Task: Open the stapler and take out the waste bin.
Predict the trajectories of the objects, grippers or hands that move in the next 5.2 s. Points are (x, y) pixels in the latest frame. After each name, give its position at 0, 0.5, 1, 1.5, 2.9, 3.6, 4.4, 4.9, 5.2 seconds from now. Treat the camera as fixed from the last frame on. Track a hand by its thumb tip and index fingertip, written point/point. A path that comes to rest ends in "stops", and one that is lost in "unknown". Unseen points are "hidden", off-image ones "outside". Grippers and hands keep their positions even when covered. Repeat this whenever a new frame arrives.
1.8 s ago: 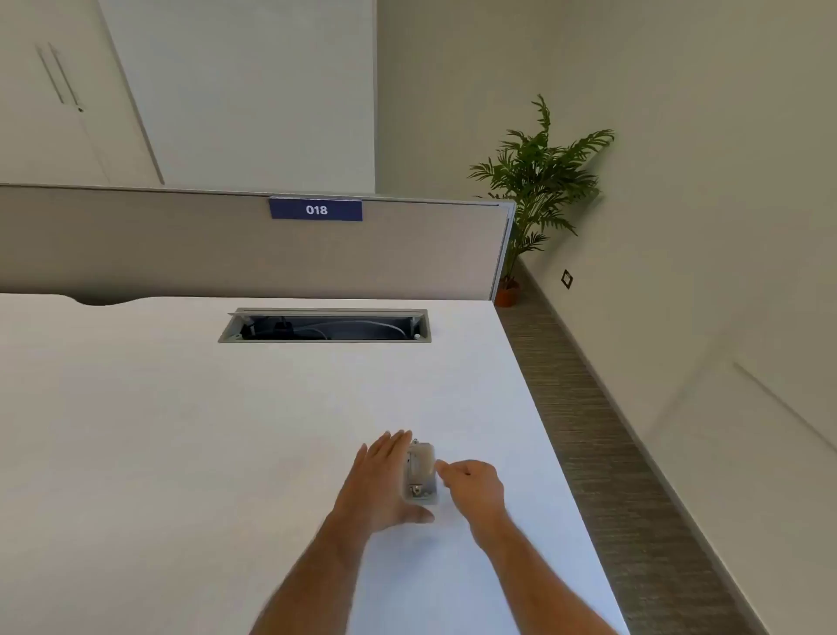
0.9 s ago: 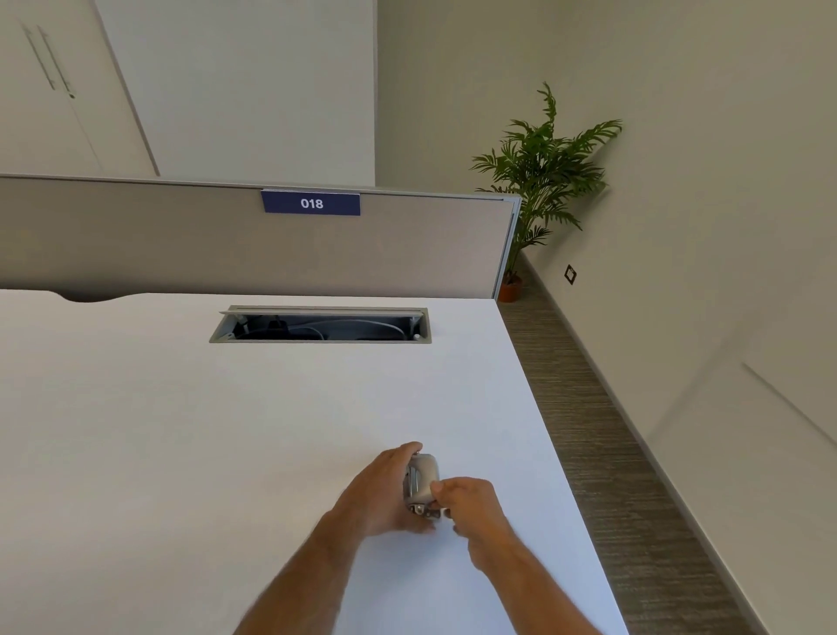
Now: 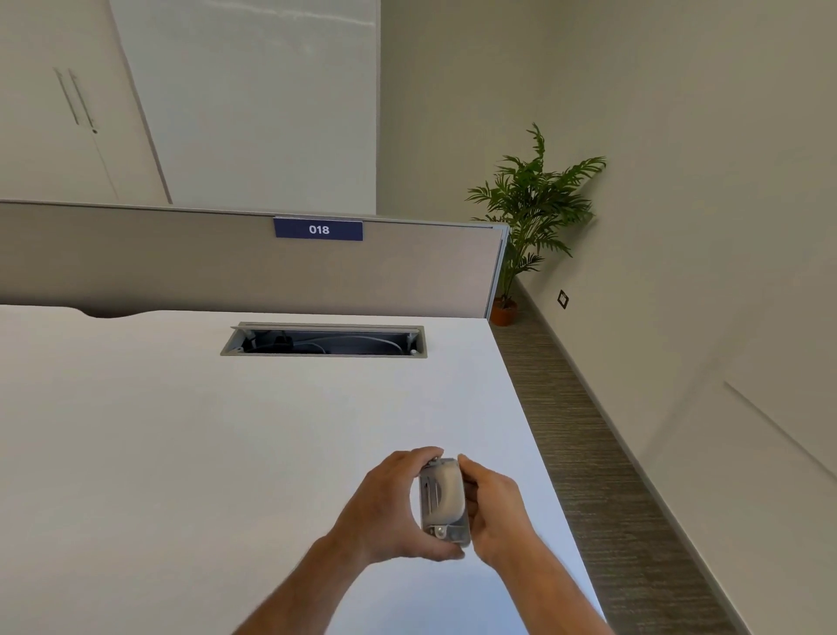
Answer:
gray metal hole punch (stapler): (443, 500) (437, 481) (434, 470) (438, 472) (451, 489) (474, 449) stops
left hand: (464, 561)/(443, 451) (467, 534)/(432, 431) (464, 514)/(425, 419) (467, 516)/(426, 419) (422, 453)/(443, 459) (445, 474)/(466, 481) (448, 480)/(466, 477) (442, 478)/(455, 476) (445, 477)/(458, 479)
right hand: (459, 460)/(440, 477) (461, 467)/(437, 479) (468, 489)/(434, 486) (469, 495)/(436, 491) (448, 482)/(439, 472) (475, 431)/(474, 432) stops

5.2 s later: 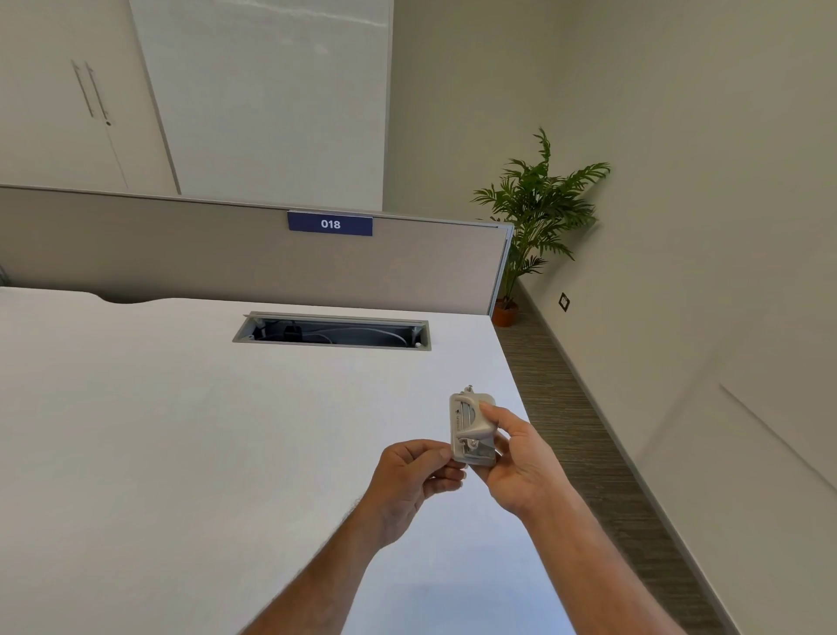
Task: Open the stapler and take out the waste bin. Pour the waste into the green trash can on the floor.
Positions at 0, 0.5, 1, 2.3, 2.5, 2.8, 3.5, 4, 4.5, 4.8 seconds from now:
gray metal hole punch (stapler): (472, 428) (473, 428) (470, 432) (474, 440) (475, 439) (475, 435) (433, 490) (424, 504) (429, 515) (429, 515)
clear plastic waste tray: hidden hidden hidden hidden hidden (485, 462) (508, 478) (505, 485) (512, 485) (537, 499)
left hand: (449, 452)/(461, 454) (450, 457)/(463, 456) (471, 461)/(444, 398) (501, 478)/(478, 397) (501, 475)/(479, 395) (499, 470)/(476, 393) (455, 534)/(435, 457) (442, 555)/(422, 472) (455, 500)/(423, 446) (488, 489)/(459, 428)
right hand: (474, 412)/(471, 414) (475, 411)/(473, 415) (472, 417)/(468, 421) (480, 422)/(442, 426) (479, 419)/(442, 423) (486, 422)/(447, 427) (518, 452)/(485, 449) (514, 457)/(482, 453) (521, 461)/(485, 456) (550, 474)/(509, 465)

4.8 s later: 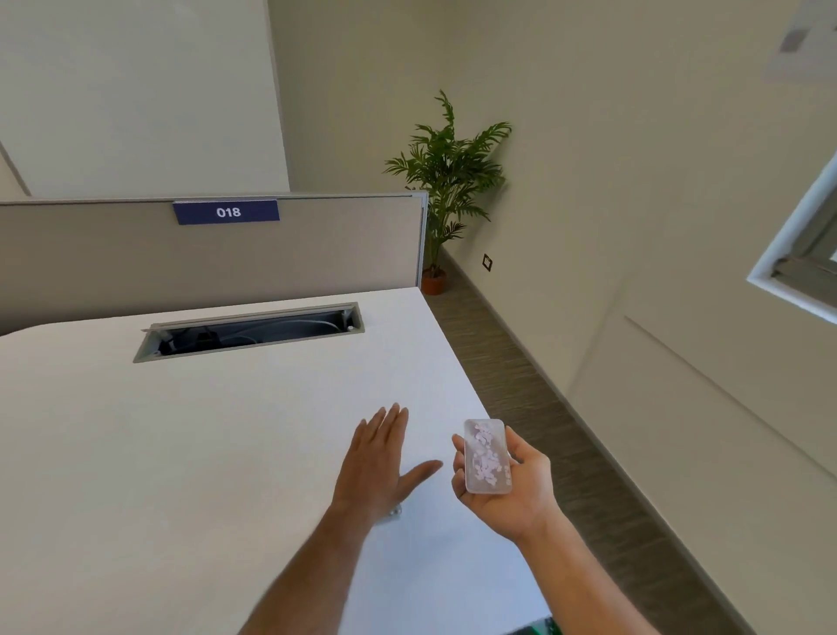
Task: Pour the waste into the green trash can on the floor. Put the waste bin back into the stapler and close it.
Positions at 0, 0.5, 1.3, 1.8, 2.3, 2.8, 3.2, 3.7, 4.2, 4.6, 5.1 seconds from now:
clear plastic waste tray: (487, 456) (642, 500) (777, 512) (689, 590) (593, 605) (572, 582) (579, 584) (657, 526) (687, 384) (578, 361) (462, 380)
left hand: (440, 458)/(403, 405) (560, 483)/(515, 408) (708, 512)/(644, 436) (650, 601)/(605, 540) (577, 606)/(549, 556) (567, 616)/(541, 559) (576, 611)/(547, 556) (655, 537)/(613, 481) (695, 392)/(624, 332) (583, 374)/(504, 313) (456, 395)/(387, 337)
right hand: (495, 430)/(456, 430) (663, 478)/(608, 463) (800, 494)/(744, 478) (703, 573)/(664, 562) (601, 587)/(578, 586) (560, 579)/(578, 571) (566, 581)/(584, 571) (675, 511)/(651, 505) (719, 368)/(673, 361) (607, 337)/(564, 337) (483, 352)/(449, 357)

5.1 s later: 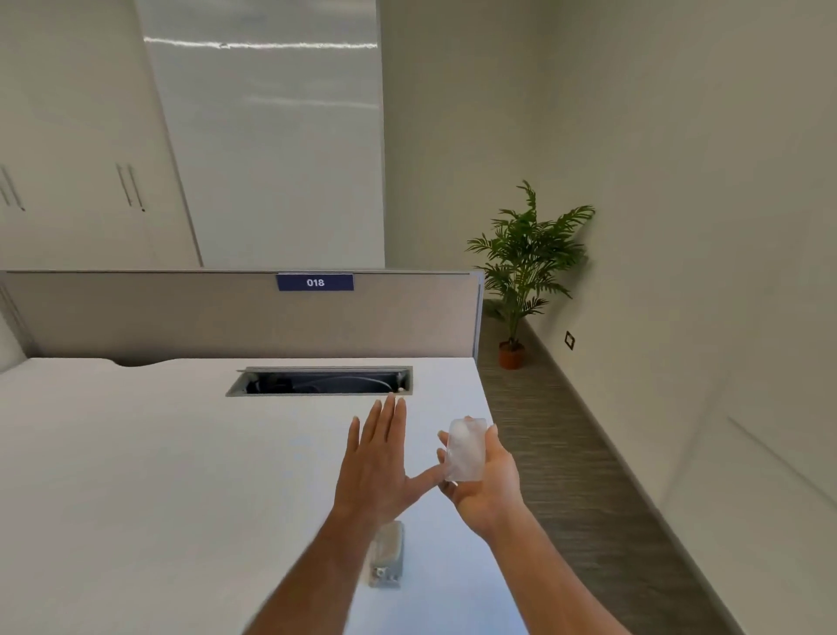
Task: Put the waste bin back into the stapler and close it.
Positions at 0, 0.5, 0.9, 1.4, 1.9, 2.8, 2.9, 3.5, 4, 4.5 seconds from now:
gray metal hole punch (stapler): (387, 553) (387, 553) (387, 553) (394, 555) (390, 546) (426, 505) (426, 505) (424, 506) (427, 515) (426, 515)
clear plastic waste tray: (467, 449) (438, 450) (442, 458) (452, 500) (451, 512) (439, 513) (440, 512) hidden hidden hidden
left hand: (447, 460)/(401, 397) (416, 463)/(381, 403) (421, 497)/(395, 440) (407, 592)/(408, 506) (407, 585)/(401, 503) (445, 538)/(433, 467) (446, 536)/(432, 467) (435, 542)/(431, 474) (403, 475)/(400, 463) (412, 526)/(416, 489)
right hand: (489, 424)/(458, 425) (460, 426)/(433, 425) (462, 434)/(434, 433) (469, 475)/(441, 476) (466, 486)/(440, 489) (439, 481)/(408, 492) (438, 481)/(408, 492) (429, 486)/(403, 492) (432, 510)/(411, 498) (435, 516)/(420, 496)

